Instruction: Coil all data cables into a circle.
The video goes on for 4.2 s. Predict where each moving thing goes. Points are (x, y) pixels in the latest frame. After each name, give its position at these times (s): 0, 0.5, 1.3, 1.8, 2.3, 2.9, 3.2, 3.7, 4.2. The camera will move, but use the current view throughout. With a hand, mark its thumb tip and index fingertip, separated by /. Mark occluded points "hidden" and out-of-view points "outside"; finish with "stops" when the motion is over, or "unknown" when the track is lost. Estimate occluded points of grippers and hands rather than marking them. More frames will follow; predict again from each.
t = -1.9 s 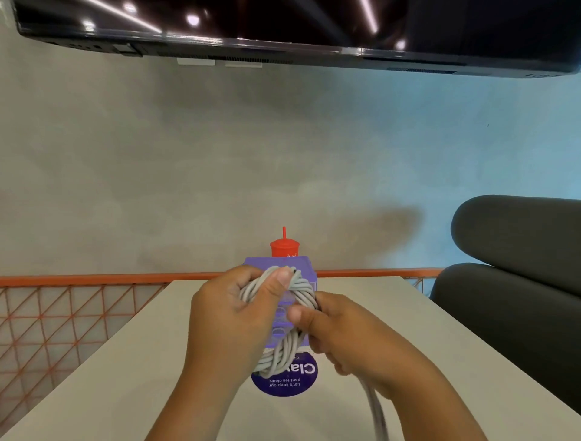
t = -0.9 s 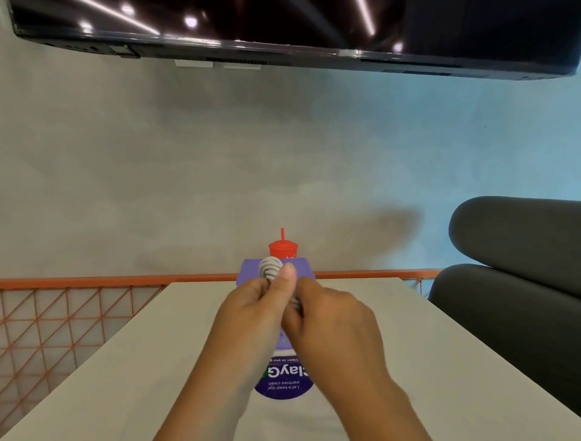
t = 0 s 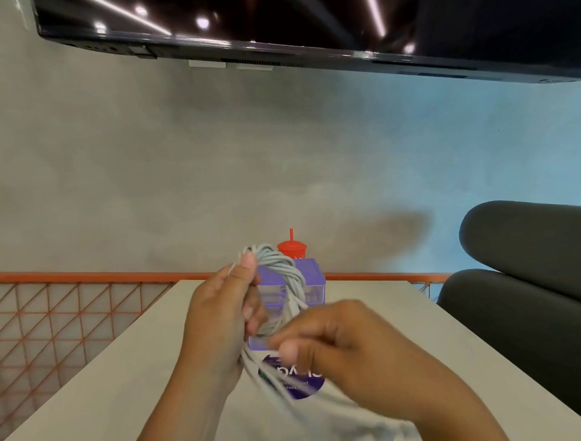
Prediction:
bundle of white data cables: (277, 296) (337, 359) (363, 354) (359, 352) (354, 357) (350, 338) (334, 334) (293, 301) (247, 293)
left hand: (261, 247)/(259, 285) (298, 269)/(337, 331) (338, 324)/(337, 321) (333, 300)/(317, 336) (342, 332)/(363, 344) (350, 285)/(365, 325) unknown
right hand: (267, 335)/(250, 347) (324, 307)/(303, 274) (345, 291)/(332, 291) (333, 288)/(331, 291) (371, 284)/(325, 286) (370, 271)/(332, 281) (362, 272)/(325, 277) (327, 254)/(327, 309) (263, 337)/(271, 325)

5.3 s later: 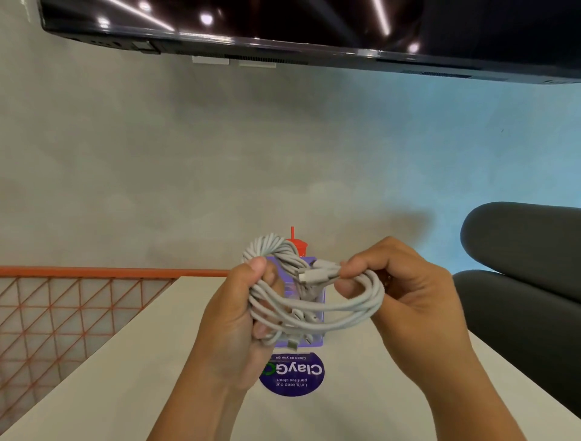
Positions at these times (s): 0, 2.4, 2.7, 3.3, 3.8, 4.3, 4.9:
bundle of white data cables: (300, 293) (296, 298) (296, 296) (288, 297) (308, 322) (322, 342) (316, 335)
left hand: (279, 271)/(267, 293) (285, 258)/(308, 264) (271, 257)/(266, 285) (268, 251)/(266, 289) (305, 271)/(311, 301) (332, 288)/(324, 295) (311, 279)/(314, 305)
right hand: (324, 287)/(332, 280) (300, 324)/(299, 297) (332, 312)/(328, 310) (335, 320)/(323, 305) (316, 331)/(306, 304) (330, 349)/(307, 286) (321, 333)/(312, 301)

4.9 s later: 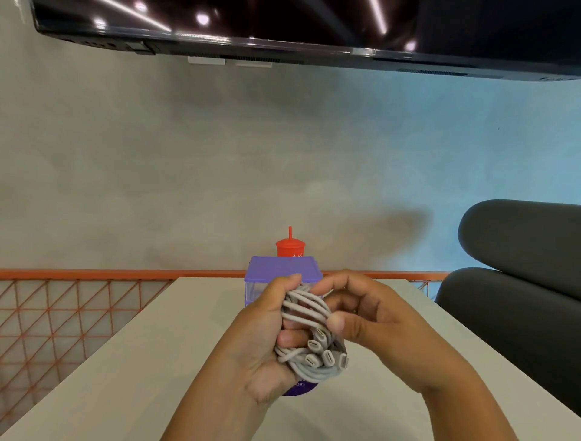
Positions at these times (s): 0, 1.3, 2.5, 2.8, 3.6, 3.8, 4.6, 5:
bundle of white data cables: (310, 335) (311, 337) (293, 298) (299, 285) (276, 272) (275, 270) (312, 265) (304, 261)
left hand: (305, 278)/(308, 304) (301, 255)/(323, 314) (256, 240)/(271, 270) (293, 255)/(316, 271) (275, 253)/(272, 253) (267, 238)/(264, 236) (337, 293)/(349, 272) (338, 305)/(339, 280)
right hand: (315, 332)/(306, 300) (321, 337)/(307, 342) (318, 346)/(282, 289) (307, 301)/(301, 325) (294, 322)/(280, 302) (271, 311)/(273, 277) (325, 267)/(330, 231) (314, 277)/(316, 242)

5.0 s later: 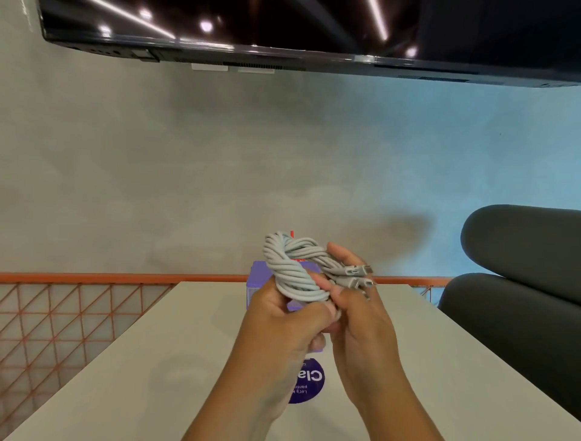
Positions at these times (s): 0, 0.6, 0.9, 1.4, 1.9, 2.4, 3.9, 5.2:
bundle of white data cables: (307, 268) (322, 294) (308, 286) (291, 284) (267, 290) (301, 262) (264, 282) (256, 282)
left hand: (341, 313)/(342, 287) (314, 269)/(343, 296) (304, 267)/(331, 285) (286, 257)/(307, 286) (216, 259)/(242, 289) (348, 286)/(319, 236) (274, 311)/(284, 251) (255, 257)/(239, 277)
right hand: (317, 284)/(318, 249) (340, 306)/(321, 269) (310, 314)/(297, 274) (302, 292)/(283, 316) (265, 332)/(265, 294) (317, 274)/(290, 307) (292, 326)/(270, 276) (241, 324)/(228, 303)

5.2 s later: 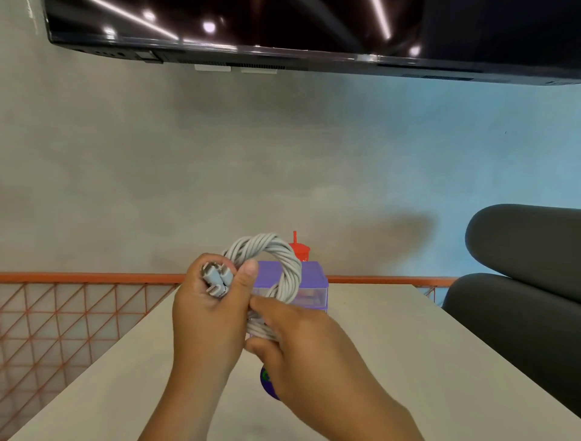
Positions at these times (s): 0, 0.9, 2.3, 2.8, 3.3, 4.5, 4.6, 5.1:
bundle of white data cables: (259, 282) (293, 337) (317, 327) (344, 330) (337, 331) (344, 353) (341, 351) (325, 352)
left hand: (259, 257)/(242, 277) (308, 303)/(315, 277) (302, 278)/(308, 277) (344, 288)/(343, 278) (341, 284)/(324, 240) (362, 330)/(362, 272) (370, 313)/(357, 263) (327, 286)/(333, 260)
right hand: (245, 323)/(231, 302) (298, 306)/(283, 265) (326, 270)/(317, 274) (365, 254)/(349, 296) (338, 285)/(317, 266) (318, 313)/(305, 301) (314, 308)/(302, 293) (308, 305)/(302, 303)

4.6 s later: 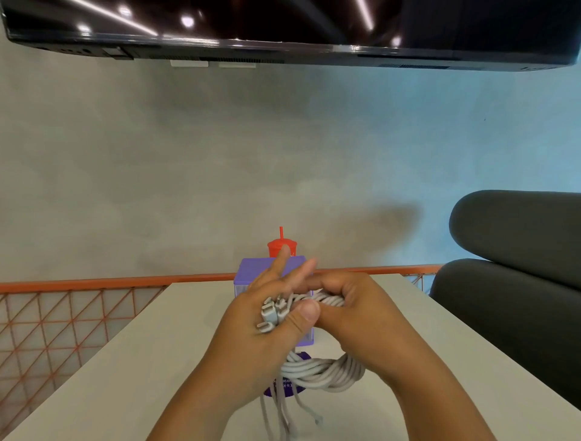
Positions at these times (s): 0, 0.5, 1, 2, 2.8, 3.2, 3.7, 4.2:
bundle of white data cables: (313, 344) (297, 346) (329, 359) (305, 331) (254, 278) (220, 281) (258, 298) (260, 297)
left hand: (338, 304)/(323, 255) (290, 280)/(304, 253) (319, 307)/(339, 271) (295, 286)/(307, 261) (214, 246)/(234, 276) (191, 261)/(213, 281) (265, 271)/(256, 308) (283, 312)/(293, 272)
right hand: (289, 302)/(276, 288) (283, 299)/(276, 298) (296, 299)/(290, 305) (285, 285)/(287, 282) (290, 284)/(271, 294) (244, 366)/(235, 354) (279, 329)/(274, 324) (281, 288)/(272, 273)

